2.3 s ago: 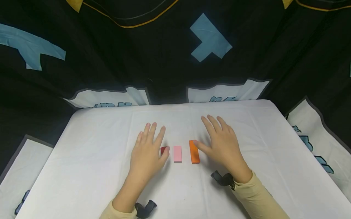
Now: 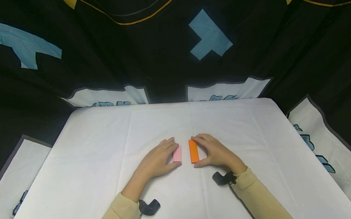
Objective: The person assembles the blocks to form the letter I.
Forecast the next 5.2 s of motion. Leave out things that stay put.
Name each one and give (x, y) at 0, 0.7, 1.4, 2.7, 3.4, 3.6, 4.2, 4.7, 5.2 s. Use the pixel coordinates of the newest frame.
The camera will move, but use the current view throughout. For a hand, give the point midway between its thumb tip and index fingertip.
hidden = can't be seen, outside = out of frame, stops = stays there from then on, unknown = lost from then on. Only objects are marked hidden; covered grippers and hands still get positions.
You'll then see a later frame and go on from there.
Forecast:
long orange block: (194, 151) (193, 151) (194, 151) (195, 173) (195, 179) stops
right hand: (188, 151) (187, 151) (187, 151) (188, 172) (189, 178) (188, 178) (190, 179) (194, 182) (191, 183)

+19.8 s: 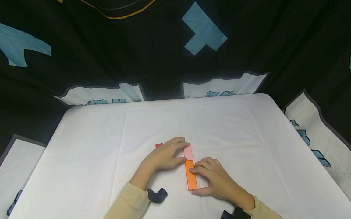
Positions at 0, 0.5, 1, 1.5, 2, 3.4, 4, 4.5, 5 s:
left hand: (183, 151) (183, 150) (175, 144) (161, 143) (159, 144) (157, 147) stops
right hand: (186, 180) (187, 180) (188, 179) (194, 169) (193, 162) (186, 163) (186, 163) unknown

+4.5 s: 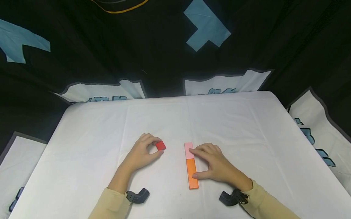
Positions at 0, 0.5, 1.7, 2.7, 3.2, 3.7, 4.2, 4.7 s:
small red block: (161, 145) (161, 146) (160, 143) (166, 136) (176, 133) (181, 131) (184, 132) (185, 133)
left hand: (158, 146) (159, 146) (157, 144) (162, 137) (171, 134) (177, 132) (180, 132) (181, 132)

